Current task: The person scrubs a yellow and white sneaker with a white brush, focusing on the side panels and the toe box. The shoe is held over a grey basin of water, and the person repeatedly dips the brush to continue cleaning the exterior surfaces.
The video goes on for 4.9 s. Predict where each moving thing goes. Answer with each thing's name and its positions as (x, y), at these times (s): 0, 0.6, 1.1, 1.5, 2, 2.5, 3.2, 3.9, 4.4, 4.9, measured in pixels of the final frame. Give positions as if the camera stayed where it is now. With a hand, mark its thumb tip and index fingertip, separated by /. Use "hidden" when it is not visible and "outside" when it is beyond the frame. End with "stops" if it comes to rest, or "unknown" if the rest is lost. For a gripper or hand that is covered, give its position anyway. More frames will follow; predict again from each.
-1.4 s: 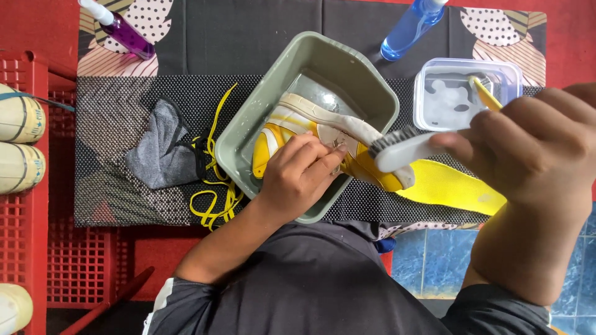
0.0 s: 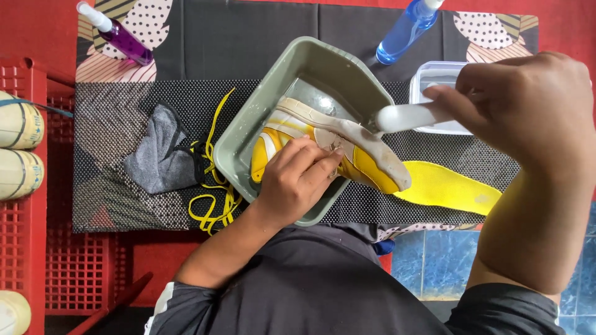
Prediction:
yellow and white sneaker: (332, 146) (333, 145) (332, 144) (332, 147) (338, 132) (327, 129) (340, 137) (334, 119) stops
white scrub brush: (414, 115) (446, 153) (434, 175) (474, 178) (447, 187) (447, 180) (454, 176) (470, 183) (457, 91) (429, 93)
grey plastic basin: (304, 128) (304, 128) (304, 128) (304, 128) (304, 128) (304, 128) (304, 128) (304, 128) (300, 132) (298, 101)
left hand: (332, 159)/(343, 151) (338, 159)/(340, 154) (338, 163)/(338, 153) (347, 170)/(335, 153) (339, 152)/(349, 139) (310, 148)/(320, 116) (324, 117)/(345, 118) (349, 189)/(354, 155) (285, 214)/(292, 215) (264, 177)/(252, 168)
right hand: (433, 87)/(472, 104) (473, 125)/(494, 138) (465, 153)/(476, 181) (461, 207)/(468, 187) (427, 213)/(454, 196) (427, 208)/(452, 192) (435, 209)/(461, 186) (442, 202)/(454, 182) (435, 105)/(413, 110) (407, 117)/(396, 129)

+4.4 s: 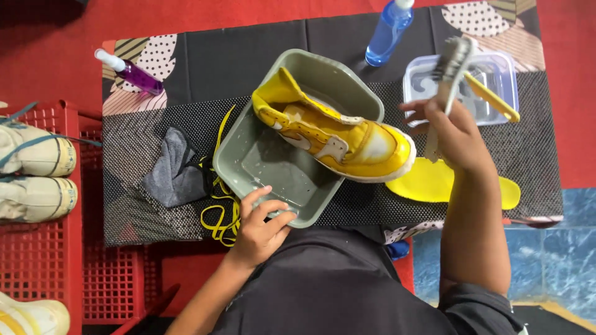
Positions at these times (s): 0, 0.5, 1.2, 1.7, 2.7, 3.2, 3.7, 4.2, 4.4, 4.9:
yellow and white sneaker: (331, 130) (331, 130) (331, 130) (328, 119) (328, 123) (328, 119) (328, 127) (325, 128) (319, 119) (320, 119)
white scrub brush: (449, 86) (419, 90) (445, 171) (447, 175) (417, 181) (417, 179) (436, 179) (432, 173) (417, 167) (390, 151)
grey plastic basin: (298, 138) (295, 108) (294, 103) stops
left hand: (287, 216)/(293, 217) (266, 182)/(253, 173) (278, 104)/(328, 94) (316, 89)/(313, 101) (311, 98)/(312, 89) (308, 91)/(317, 83) (334, 97)/(316, 85) (309, 73)/(296, 83) (296, 65)/(287, 81) (300, 63)/(290, 79)
right hand: (428, 101)/(408, 108) (400, 115)/(391, 128) (413, 184)/(408, 207) (415, 185)/(409, 207) (396, 196)/(397, 213) (391, 208)/(415, 188) (406, 206)/(433, 190) (403, 201)/(428, 186) (398, 198)/(419, 177) (390, 175)/(404, 155)

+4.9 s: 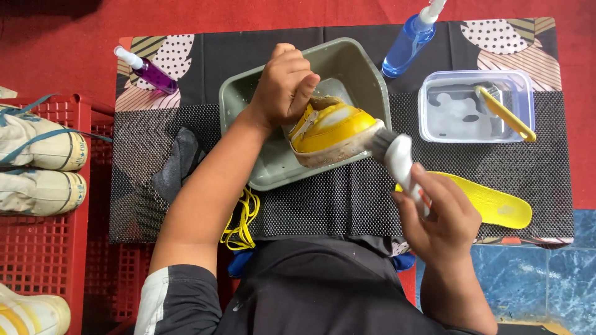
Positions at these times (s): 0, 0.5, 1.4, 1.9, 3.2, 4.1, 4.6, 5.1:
yellow and white sneaker: (331, 130) (330, 131) (319, 146) (322, 145) (324, 149) stops
white scrub brush: (401, 166) (396, 168) (421, 185) (400, 188) (403, 190) (403, 183) (396, 196) (379, 203)
left hand: (314, 76)/(302, 91) (315, 79)/(302, 93) (307, 94)/(291, 96) (311, 96)/(296, 97) (315, 101)/(300, 102) (313, 94)/(298, 99) stops
right hand: (401, 190)/(416, 171) (396, 198)/(411, 176) (417, 209)/(435, 191) (399, 209)/(412, 195) (416, 217)/(419, 195) (416, 211)/(419, 190) (409, 216)/(413, 202) (396, 223)/(398, 209)

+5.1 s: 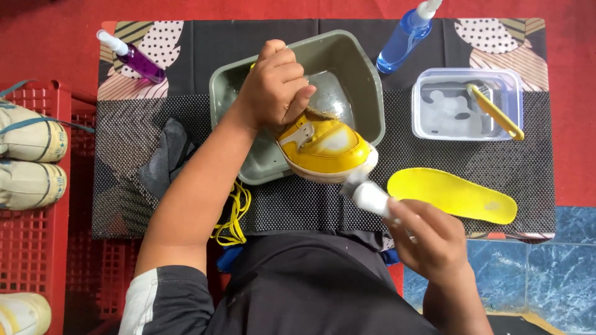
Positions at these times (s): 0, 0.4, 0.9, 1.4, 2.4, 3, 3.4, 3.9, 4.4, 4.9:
white scrub brush: (373, 199) (392, 194) (372, 199) (399, 178) (391, 185) (386, 188) (384, 196) (394, 179) (396, 189) (384, 184)
right hand: (390, 219)/(393, 206) (404, 215)/(408, 199) (389, 221)/(388, 202) (407, 204)/(414, 186) (407, 210)/(408, 192) (398, 209)/(402, 196) (400, 218)/(401, 203) (406, 204)/(410, 189) (410, 212)/(413, 196) (395, 211)/(398, 197)

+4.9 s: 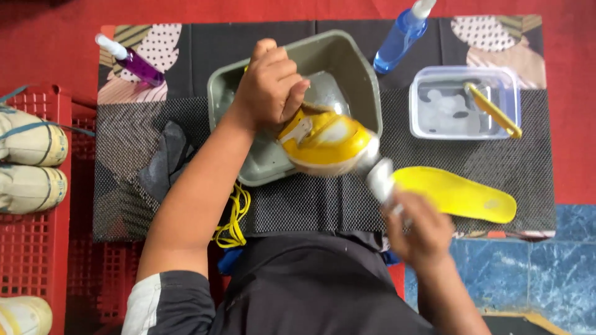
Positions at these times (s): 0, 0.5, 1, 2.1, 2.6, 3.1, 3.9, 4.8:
white scrub brush: (382, 183) (410, 166) (370, 189) (399, 161) (382, 184) (396, 162) (387, 181) (380, 181)
right hand: (393, 210)/(395, 196) (406, 192)/(420, 173) (381, 212)/(384, 195) (401, 187)/(411, 169) (392, 207)/(392, 206) (399, 190)/(408, 171) (396, 202)/(400, 189) (393, 203)/(397, 192)

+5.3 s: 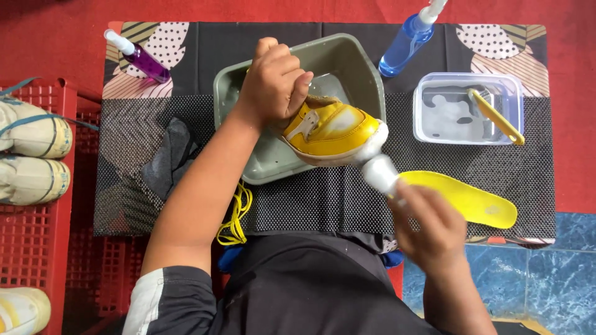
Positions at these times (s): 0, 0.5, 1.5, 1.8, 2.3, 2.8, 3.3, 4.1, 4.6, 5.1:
yellow and white sneaker: (331, 131) (331, 131) (328, 130) (329, 131) (327, 132) (326, 133) (316, 138) (291, 154) stops
white scrub brush: (385, 179) (415, 167) (403, 161) (408, 160) (403, 171) (398, 160) (405, 164) (368, 193) (352, 191) (353, 215)
left hand: (306, 74)/(292, 89) (305, 74)/(291, 88) (306, 74)/(290, 90) (304, 73)/(290, 89) (302, 76)/(287, 92) (302, 77)/(288, 92) (303, 85)/(288, 94) (287, 91)/(281, 100) (281, 92)/(277, 101) (279, 96)/(276, 102)
right hand: (392, 201)/(400, 186) (424, 192)/(432, 180) (413, 188)/(418, 171) (415, 188)/(425, 170) (408, 197)/(410, 184) (401, 189)/(407, 164) (403, 193)/(414, 167) (369, 218)/(376, 198) (357, 213)/(362, 193) (361, 237)/(367, 217)

